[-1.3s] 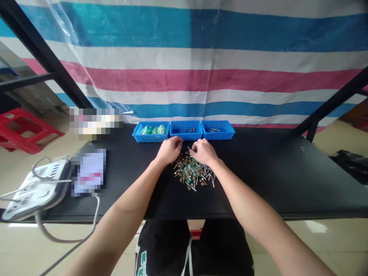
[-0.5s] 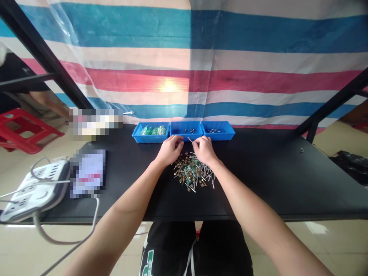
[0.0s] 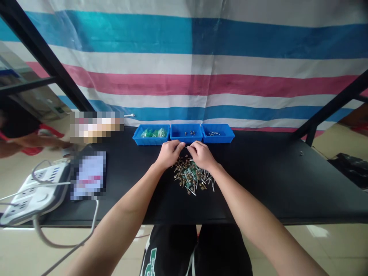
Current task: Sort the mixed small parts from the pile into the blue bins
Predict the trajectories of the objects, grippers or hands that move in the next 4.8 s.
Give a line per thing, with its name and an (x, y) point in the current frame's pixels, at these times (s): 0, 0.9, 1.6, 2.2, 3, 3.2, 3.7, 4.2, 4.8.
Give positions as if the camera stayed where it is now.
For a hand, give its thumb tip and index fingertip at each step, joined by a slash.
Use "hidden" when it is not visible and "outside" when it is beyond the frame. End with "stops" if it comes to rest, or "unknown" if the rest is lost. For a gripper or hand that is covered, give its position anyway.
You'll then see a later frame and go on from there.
thin silver rod: (187, 146) (215, 128) (211, 133) hidden hidden hidden hidden hidden hidden
left hand: (184, 143)/(181, 151) (184, 143)/(179, 151) (185, 152)/(188, 149) (185, 150)/(186, 150) (188, 147)/(184, 138) (185, 145)/(182, 137) (182, 146)/(181, 141) stops
right hand: (188, 147)/(190, 153) (215, 130)/(214, 132) (212, 133)/(213, 128) (196, 144)/(193, 142) (189, 153)/(184, 143) (193, 151)/(190, 134) (193, 151)/(195, 131) (193, 151)/(195, 133) (187, 155)/(188, 152)

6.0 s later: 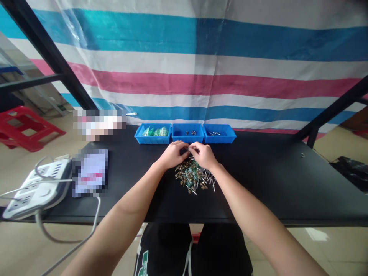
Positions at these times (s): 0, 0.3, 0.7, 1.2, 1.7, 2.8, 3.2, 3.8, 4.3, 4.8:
right hand: (190, 149)/(187, 149) (190, 149)/(187, 149) (190, 150)/(184, 145) (189, 153)/(182, 145) (191, 151)/(188, 137) (191, 152)/(195, 134) (193, 147)/(191, 147) (188, 155)/(188, 152) (189, 155)/(188, 154) (201, 141)/(203, 135)

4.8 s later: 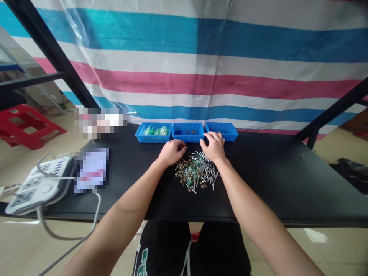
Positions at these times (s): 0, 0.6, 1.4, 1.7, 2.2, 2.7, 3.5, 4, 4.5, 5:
thin silver rod: hidden hidden (195, 151) (196, 153) (194, 149) (191, 144) (188, 145) (188, 144) (194, 137) hidden
left hand: (186, 148)/(185, 147) (186, 148)/(186, 148) (186, 148)/(186, 148) (186, 148)/(186, 147) (186, 148)/(186, 147) (189, 149)/(190, 148) (184, 142)/(185, 145) (183, 140)/(182, 144) (185, 139)/(182, 145) (186, 141)/(183, 146)
right hand: (202, 140)/(203, 135) (204, 142)/(207, 133) (198, 152)/(199, 152) (195, 153)/(196, 155) (195, 149)/(196, 152) (193, 146)/(191, 148) (191, 148)/(188, 147) (191, 146)/(191, 149) (197, 140)/(197, 145) (211, 131)/(213, 128)

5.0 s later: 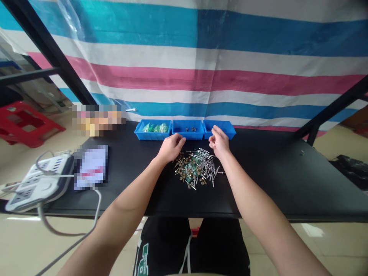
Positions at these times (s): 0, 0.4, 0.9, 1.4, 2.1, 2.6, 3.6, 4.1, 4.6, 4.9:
thin silver rod: hidden hidden (188, 151) (189, 151) (190, 145) (189, 145) (190, 139) (209, 126) stops
left hand: (186, 138)/(183, 143) (186, 139)/(183, 143) (186, 140)/(183, 144) (186, 140)/(184, 145) (189, 143)/(187, 146) (187, 143)/(187, 145) (184, 136)/(179, 149) stops
right hand: (211, 128)/(212, 125) (197, 139)/(197, 133) (190, 152)/(190, 153) (191, 151)/(191, 154) (192, 144)/(192, 147) (190, 146)/(190, 147) (194, 143)/(195, 147) (208, 130)/(208, 132) unknown

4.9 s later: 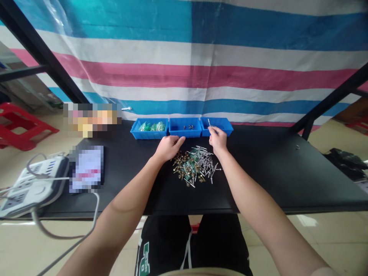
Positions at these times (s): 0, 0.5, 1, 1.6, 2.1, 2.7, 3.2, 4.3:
right hand: (209, 125)/(208, 128) (210, 126)/(210, 124) (206, 129)/(205, 126) (186, 152)/(186, 149) (187, 150)/(186, 152) (184, 153)/(183, 154) (184, 155)/(181, 156) (188, 150)/(187, 153)

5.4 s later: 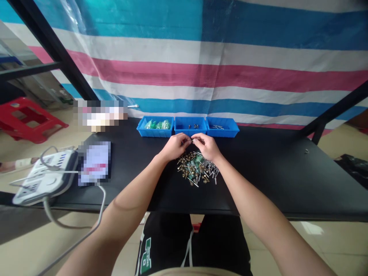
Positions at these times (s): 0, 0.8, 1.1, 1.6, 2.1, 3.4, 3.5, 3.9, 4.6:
small brass part: hidden hidden hidden hidden hidden hidden (190, 150) (190, 142) (188, 138)
left hand: (190, 142)/(191, 143) (188, 140)/(188, 142) (187, 137)/(187, 135) (184, 134)/(183, 130) (185, 136)/(185, 132) (185, 137)/(186, 136) (185, 138)/(186, 136) (189, 142)/(193, 140) (188, 138)/(188, 140)
right hand: (194, 140)/(190, 139) (192, 146)/(188, 137) (193, 145)/(188, 134) (194, 144)/(197, 127) (195, 142)/(196, 129) (189, 150)/(191, 152) (190, 149)/(191, 151) (191, 143)/(191, 144) (190, 143)/(188, 135)

